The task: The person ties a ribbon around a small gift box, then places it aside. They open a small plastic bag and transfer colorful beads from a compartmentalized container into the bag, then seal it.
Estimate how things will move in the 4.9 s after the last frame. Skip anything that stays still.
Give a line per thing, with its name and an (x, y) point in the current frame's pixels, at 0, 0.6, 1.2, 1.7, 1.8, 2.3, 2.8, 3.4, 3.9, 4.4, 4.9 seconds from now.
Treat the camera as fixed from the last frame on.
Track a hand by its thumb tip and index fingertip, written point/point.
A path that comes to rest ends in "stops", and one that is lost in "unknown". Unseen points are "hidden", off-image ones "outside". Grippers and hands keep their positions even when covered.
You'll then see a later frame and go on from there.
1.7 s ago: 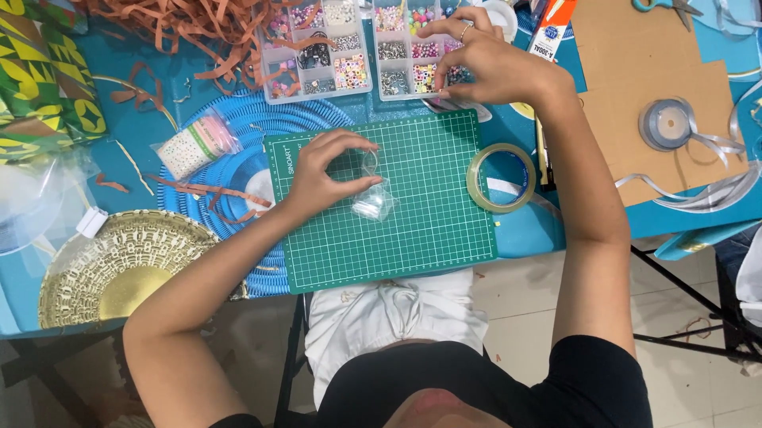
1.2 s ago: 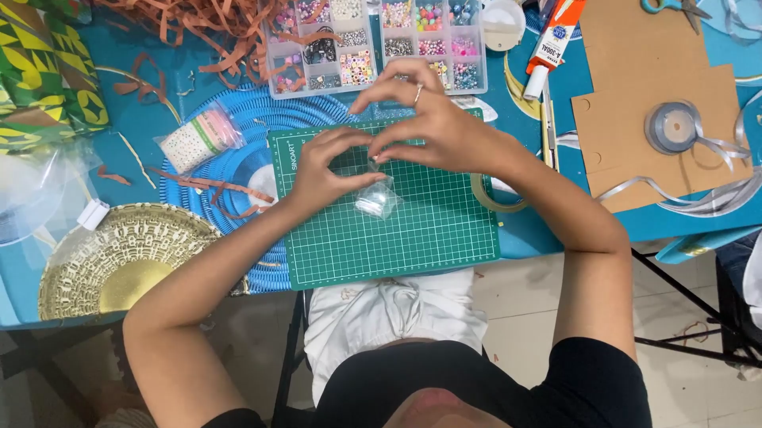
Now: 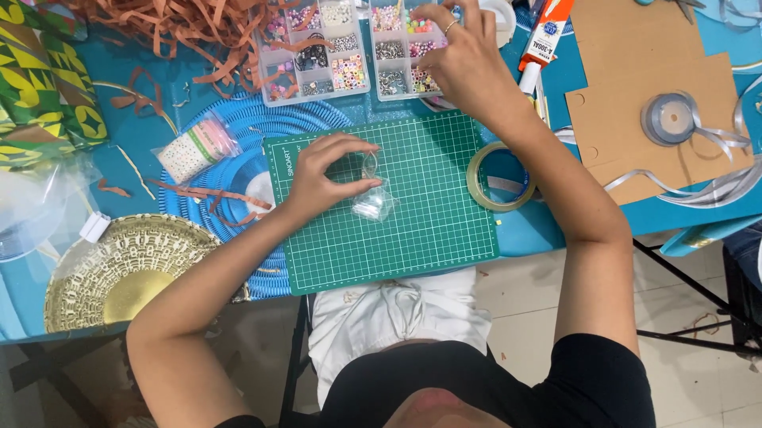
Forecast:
small clear plastic bag: (370, 168) (369, 166) (367, 165) (369, 166) (368, 165) (369, 166) (368, 166) (368, 163) (369, 165) (368, 163) (351, 141)
left hand: (381, 183)/(376, 150) (381, 181)/(374, 148) (381, 181)/(374, 149) (381, 181)/(375, 149) (381, 181)/(375, 149) (381, 182)/(375, 150) (381, 182)/(375, 150) (382, 178)/(373, 145) (382, 180)/(376, 147) (383, 179)/(377, 147) (366, 153)/(355, 128)
right hand: (421, 69)/(418, 62) (389, 109)/(392, 102) (388, 105)/(384, 95) (421, 68)/(424, 65) (421, 70)/(425, 68) (426, 68)/(428, 66) (420, 66)/(423, 66) (369, 144)/(371, 139) (366, 106)/(372, 101) (331, 54)/(338, 63) (352, 121)/(360, 119)

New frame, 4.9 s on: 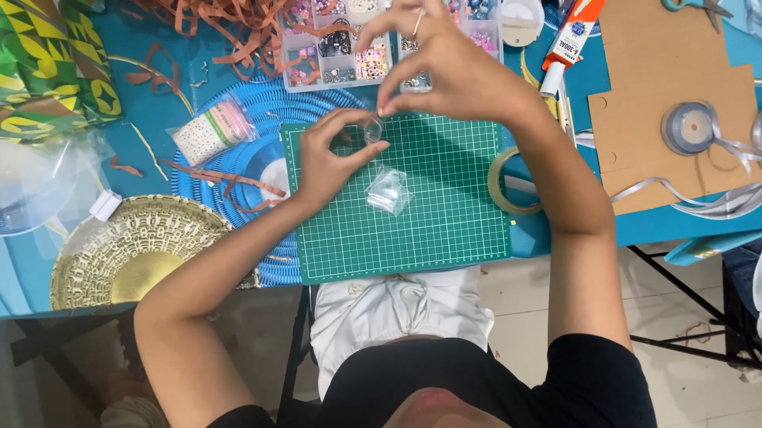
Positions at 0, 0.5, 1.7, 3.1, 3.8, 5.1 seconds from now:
small clear plastic bag: (373, 131) (380, 142) (386, 149) (381, 140) (373, 127) (389, 164)
left hand: (387, 143)/(377, 118) (393, 155)/(386, 123) (400, 163)/(396, 133) (394, 153)/(387, 122) (387, 139)/(376, 113) (400, 180)/(400, 148)
right hand: (377, 110)/(385, 108) (369, 58)/(370, 55) (376, 25)/(381, 44) (371, 32)/(384, 48) (367, 114)/(368, 109) (395, 38)/(392, 55)

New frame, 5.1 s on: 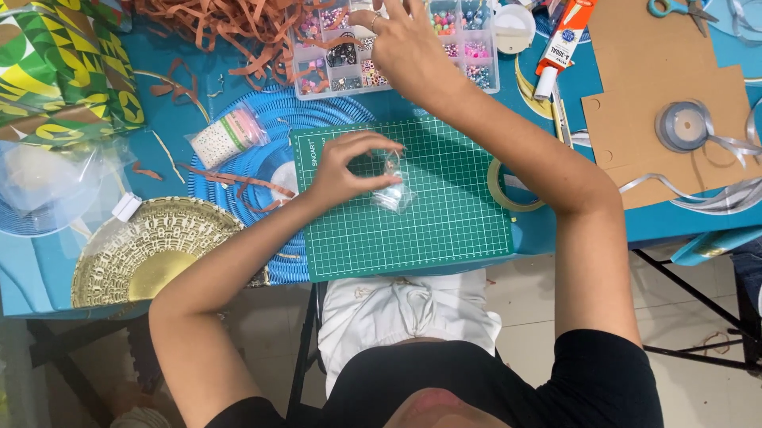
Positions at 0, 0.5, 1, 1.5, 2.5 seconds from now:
small clear plastic bag: (391, 164) (392, 162) (386, 158) (385, 168) (394, 194)
left hand: (401, 179)/(401, 149) (399, 175)/(400, 150) (395, 172)/(391, 147) (388, 163)/(394, 150) (395, 193)/(401, 167)
right hand: (395, 52)/(392, 66) (391, 51)/(384, 67) (389, 144)/(391, 144) (390, 159)/(386, 153) (393, 183)/(392, 186)

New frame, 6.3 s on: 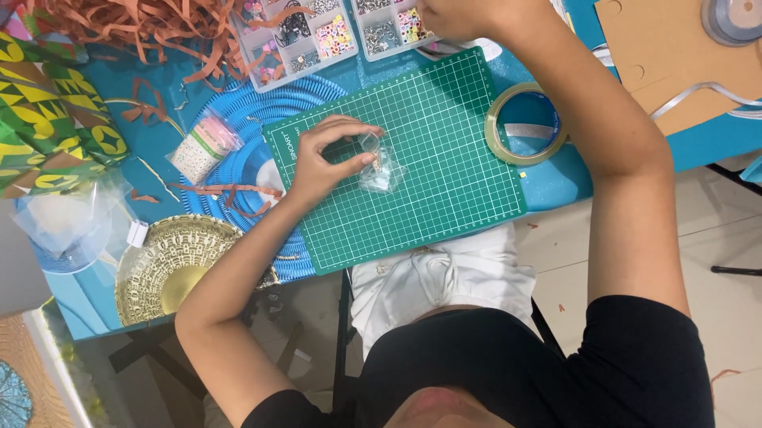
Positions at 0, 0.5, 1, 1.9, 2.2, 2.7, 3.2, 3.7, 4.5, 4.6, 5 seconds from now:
small clear plastic bag: (373, 150) (371, 151) (368, 151) (367, 151) (367, 151) (368, 151) (370, 149) (363, 144) (356, 147) stops
left hand: (375, 153)/(375, 131) (372, 154)/(373, 134) (373, 155)/(372, 134) (373, 158)/(372, 135) (375, 159)/(374, 135) (376, 157)/(376, 135) (377, 156)/(376, 133) (370, 151)/(364, 127) (368, 150)/(369, 140) (366, 147)/(368, 140) (345, 144)/(369, 135)

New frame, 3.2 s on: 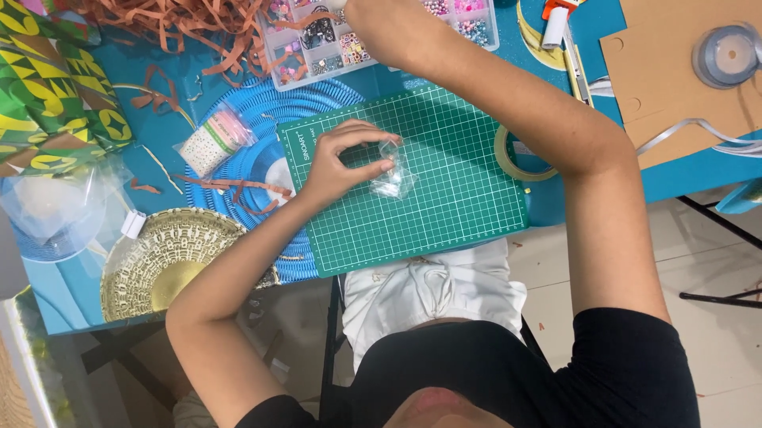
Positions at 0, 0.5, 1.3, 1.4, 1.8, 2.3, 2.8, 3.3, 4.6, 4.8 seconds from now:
small clear plastic bag: (389, 155) (382, 149) (376, 152) (375, 153) (373, 150) (385, 173) (382, 171) (374, 159) (374, 155) (371, 151)
left hand: (396, 162)/(397, 140) (388, 156)/(384, 133) (385, 156)/(387, 146) (383, 153)/(387, 146) (367, 147)/(388, 141) (387, 182)/(392, 154) (389, 175)/(392, 156) (375, 158)/(383, 141) (378, 159)/(385, 143) (374, 154)/(380, 137)
right hand: (383, 21)/(380, 38) (381, 135)/(381, 132) (376, 148)/(370, 139) (373, 147)/(369, 140) (375, 144)/(370, 138) (386, 166)/(375, 158) (363, 24)/(369, 31) (387, 2)/(375, 29) (376, 13)/(374, 38) (349, 32)/(356, 33)

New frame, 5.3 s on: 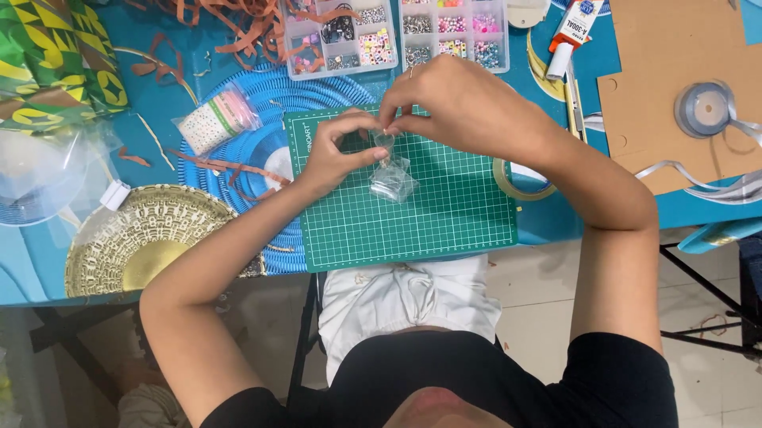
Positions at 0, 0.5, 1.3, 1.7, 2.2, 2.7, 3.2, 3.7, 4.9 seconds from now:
small clear plastic bag: (383, 143) (386, 146) (386, 149) (386, 149) (386, 151) (388, 149) (382, 152) (385, 151) (391, 159)
left hand: (387, 151)/(388, 129) (390, 152)/(396, 136) (391, 155)/(396, 137) (391, 152)/(398, 136) (390, 149)/(398, 136) (392, 154)/(398, 135) (386, 152)/(391, 135) (387, 151)/(394, 142) (397, 170)/(401, 155)
right hand: (390, 130)/(386, 127) (387, 56)/(390, 54) (461, 35)/(462, 23) (465, 50)/(460, 23) (461, 56)/(460, 54) (419, 57)/(422, 55) (388, 155)/(387, 145) (386, 149)/(384, 137) (384, 150)/(388, 140)

